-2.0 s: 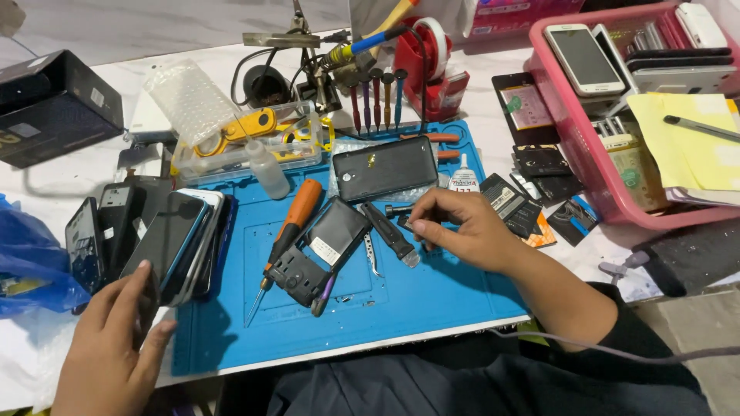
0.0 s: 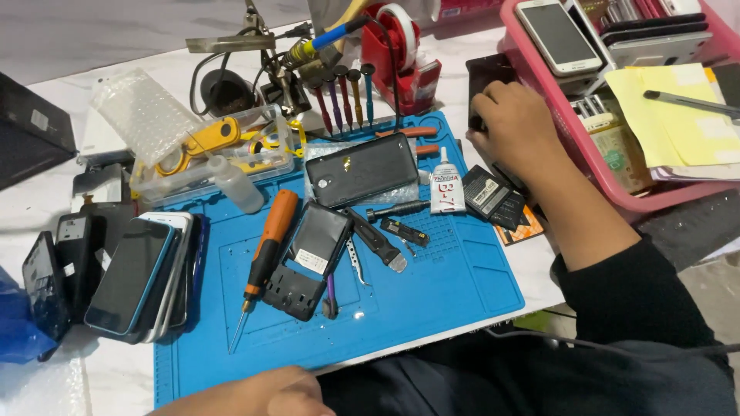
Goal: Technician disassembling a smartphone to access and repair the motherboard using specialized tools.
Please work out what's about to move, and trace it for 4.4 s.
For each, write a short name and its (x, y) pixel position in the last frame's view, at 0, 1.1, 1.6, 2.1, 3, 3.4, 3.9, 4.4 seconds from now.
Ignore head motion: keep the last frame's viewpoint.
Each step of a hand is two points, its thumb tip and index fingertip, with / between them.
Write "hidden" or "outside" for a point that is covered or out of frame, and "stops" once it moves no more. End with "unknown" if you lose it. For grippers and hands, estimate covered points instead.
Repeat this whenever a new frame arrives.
clear plastic film with green sticker: hidden (492, 86) (486, 84) (494, 71) (478, 62) (447, 98) (453, 112) (456, 108)
flat black phone panel: (490, 83) (431, 113) (431, 113) (431, 113) (431, 113) (431, 113) (431, 113) (443, 84)
left hand: (290, 415)/outside (327, 287)/(350, 327) (328, 281)/(355, 305) (330, 273)/(358, 300) (339, 286)/(357, 296) (333, 289)/(359, 294) (333, 286)/(358, 290) (342, 279)/(358, 281)
right hand: (470, 134)/(483, 111) (505, 114)/(497, 103) (505, 111)/(495, 94) (507, 104)/(506, 100) (490, 66)/(489, 90) (462, 108)/(457, 109) (454, 115)/(482, 81) (499, 76)/(494, 55)

